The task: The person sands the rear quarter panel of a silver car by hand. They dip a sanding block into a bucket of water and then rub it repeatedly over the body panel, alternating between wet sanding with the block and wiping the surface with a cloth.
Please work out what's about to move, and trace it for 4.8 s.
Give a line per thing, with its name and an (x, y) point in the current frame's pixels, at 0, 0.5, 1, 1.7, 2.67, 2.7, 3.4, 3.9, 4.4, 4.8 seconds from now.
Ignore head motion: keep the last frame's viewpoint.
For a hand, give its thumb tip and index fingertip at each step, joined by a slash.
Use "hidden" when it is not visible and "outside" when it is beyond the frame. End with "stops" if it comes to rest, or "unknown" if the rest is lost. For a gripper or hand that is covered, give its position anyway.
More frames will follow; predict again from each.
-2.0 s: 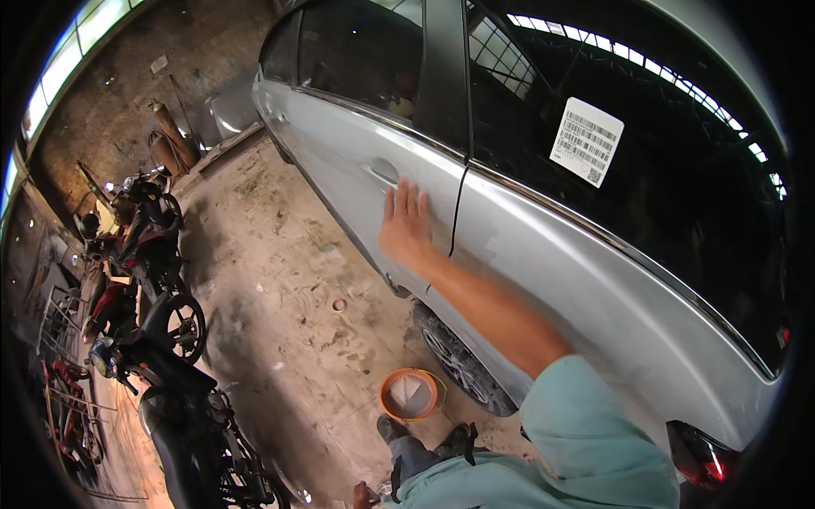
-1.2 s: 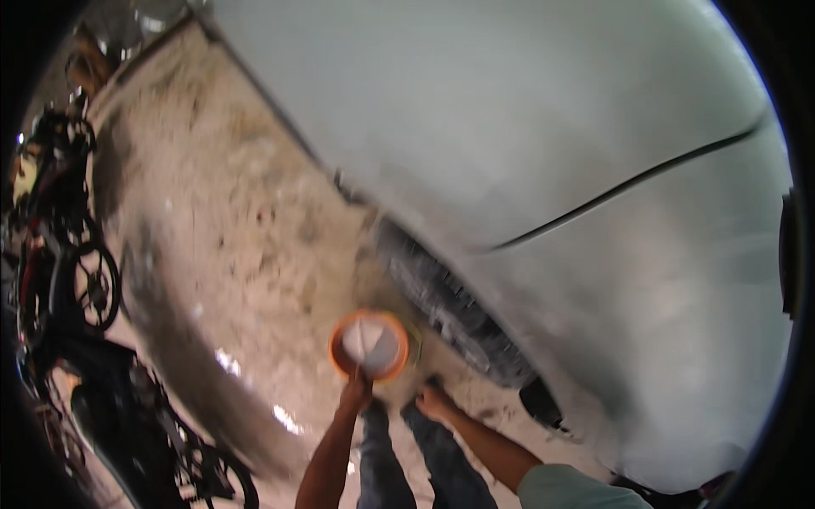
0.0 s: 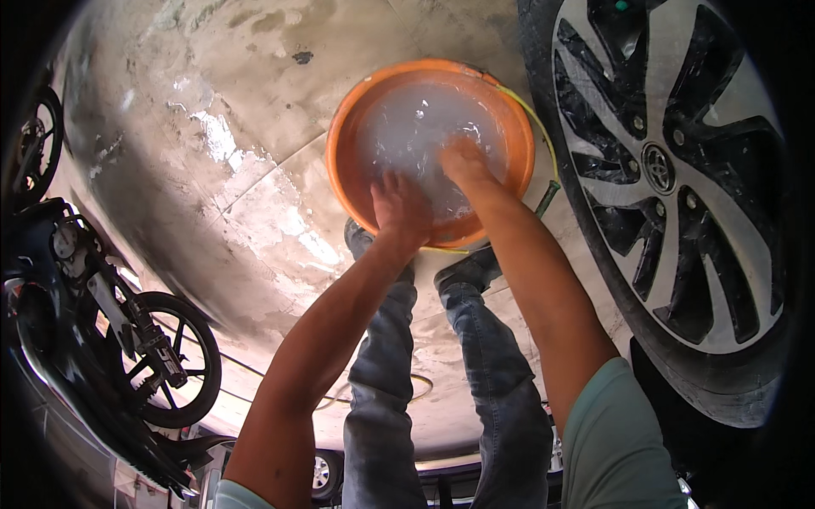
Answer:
dark grey sandpaper block: hidden (394, 150) hidden hidden outside hidden hidden hidden hidden hidden
white cloth: (443, 138) (443, 138) (450, 134) (459, 131) hidden hidden hidden hidden hidden hidden
left hand: (421, 206)/(408, 177) (414, 168)/(405, 123) (409, 182)/(404, 174) (425, 149)/(417, 143) unknown
right hand: (437, 144)/(442, 141) (457, 155)/(469, 146) (447, 136)/(458, 128) (444, 132)/(453, 134) (722, 203)/(643, 149) (760, 235)/(703, 182) unknown

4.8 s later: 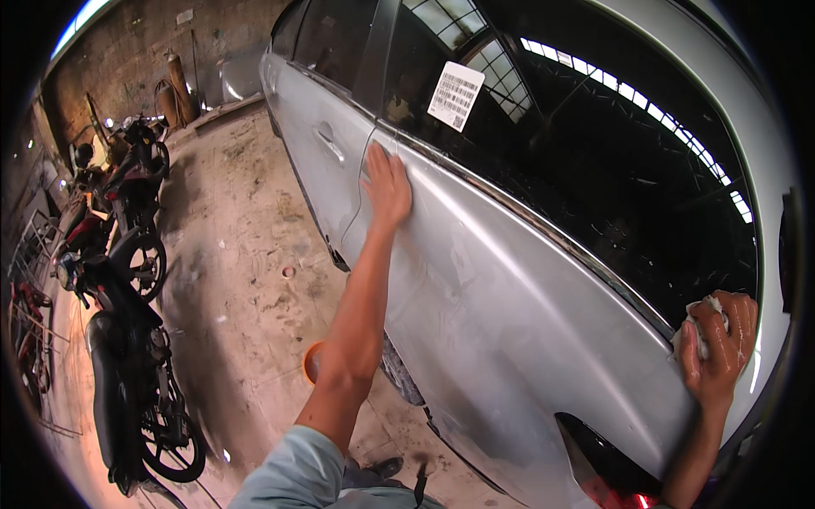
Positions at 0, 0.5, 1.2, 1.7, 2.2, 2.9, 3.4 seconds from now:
dark grey sandpaper block: (379, 163) (410, 190) (393, 178) (443, 230) (390, 172) (392, 197) (380, 205)
white cloth: (695, 330) (702, 334) (694, 334) (704, 346) (694, 336) (700, 347) (690, 343)
left hand: (398, 161)/(377, 146) (431, 200)/(407, 175) (413, 189)/(392, 165) (465, 244)/(445, 209) (412, 174)/(391, 158) (405, 202)/(384, 182) (396, 207)/(375, 194)
right hand: (694, 327)/(704, 313) (700, 327)/(708, 315) (699, 328)/(706, 314) (709, 334)/(717, 325) (697, 326)/(706, 316) (706, 329)/(713, 321) (701, 322)/(707, 317)

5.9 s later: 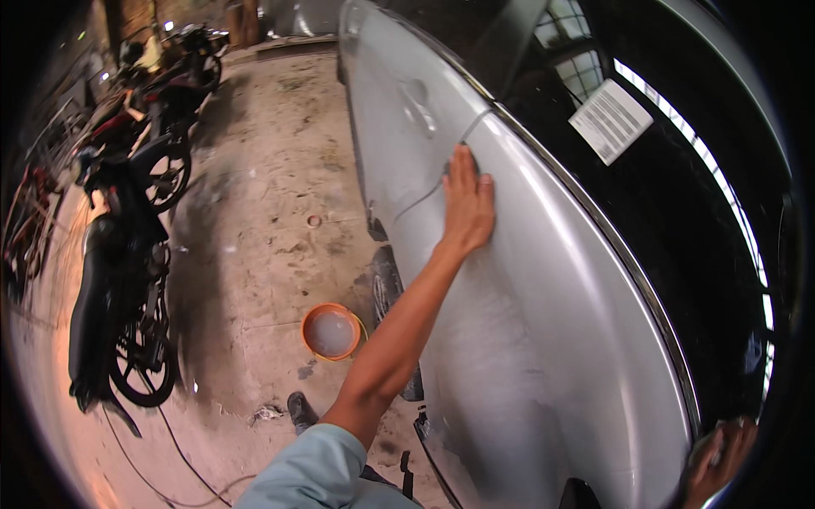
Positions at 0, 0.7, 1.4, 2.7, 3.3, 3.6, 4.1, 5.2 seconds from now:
dark grey sandpaper block: (461, 167) (474, 164) (489, 160) (538, 251) (478, 204) (476, 191) (546, 349) (595, 343)

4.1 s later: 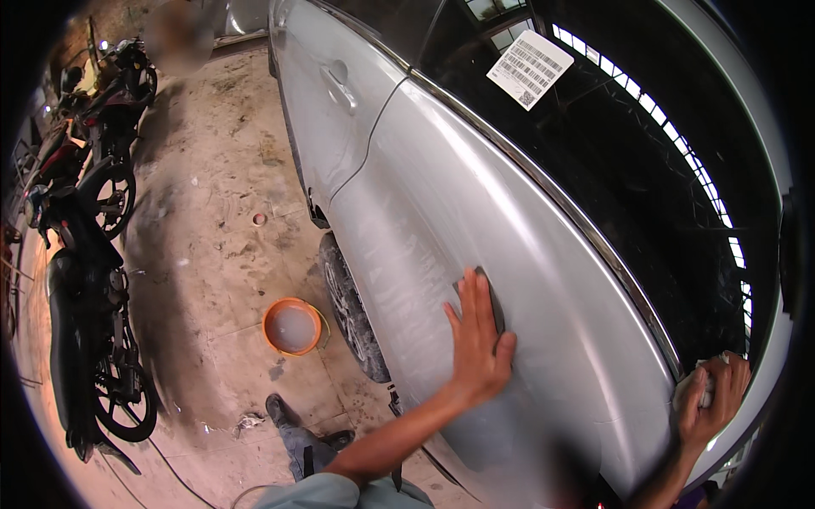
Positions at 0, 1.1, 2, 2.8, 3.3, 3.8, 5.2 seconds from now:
dark grey sandpaper block: (479, 300) (531, 286) (395, 277) (317, 248) (407, 180) (396, 178) (419, 151)
white cloth: (698, 388) (703, 389) (611, 306) (410, 79) (462, 105) (455, 115) (453, 114)
left hand: (497, 297)/(466, 249) (558, 307)/(539, 250) (388, 281)/(398, 255) (310, 251)/(323, 238) (390, 195)/(408, 169) (392, 203)/(406, 163) (404, 183)/(412, 143)
right hand: (705, 375)/(712, 369) (706, 373)/(716, 370) (593, 313)/(611, 293) (416, 84)/(419, 78) (456, 103)/(458, 94) (455, 111)/(457, 102) (453, 111)/(456, 103)

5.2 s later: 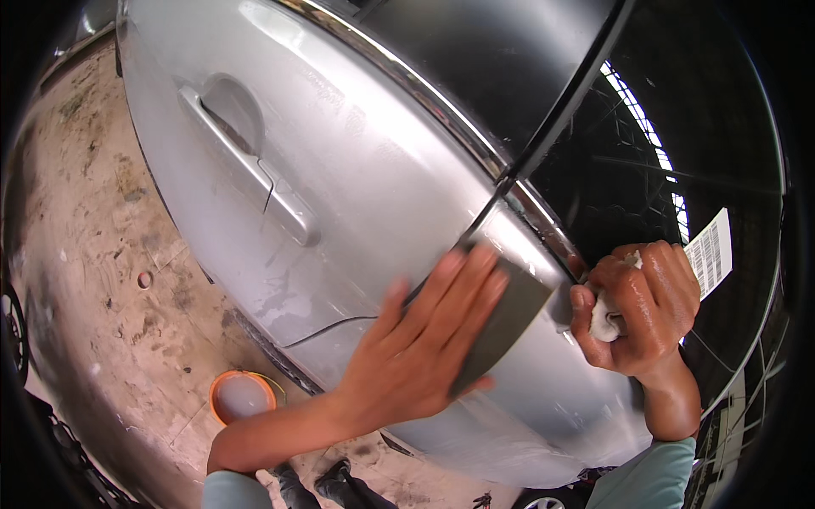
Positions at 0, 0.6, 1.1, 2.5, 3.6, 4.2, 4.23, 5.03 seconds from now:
dark grey sandpaper block: (490, 312) (448, 350) (446, 354) (606, 428) (598, 417) (586, 430) (584, 417) (567, 424)
white cloth: (607, 314) (607, 316) (594, 309) (684, 427) (691, 382) (696, 394) (696, 396) (705, 401)
left hand: (485, 379)/(470, 290) (447, 392)/(432, 331) (472, 392)/(443, 309) (607, 425)/(603, 411) (617, 402)/(604, 393) (599, 430)/(586, 416) (594, 422)/(576, 408) (584, 429)/(554, 413)
right hand: (592, 287)/(610, 286) (594, 289)/(611, 286) (579, 284)/(600, 271) (682, 422)/(691, 422) (701, 384)/(704, 370) (702, 397)/(706, 383) (704, 398)/(707, 382) (709, 398)/(713, 385)

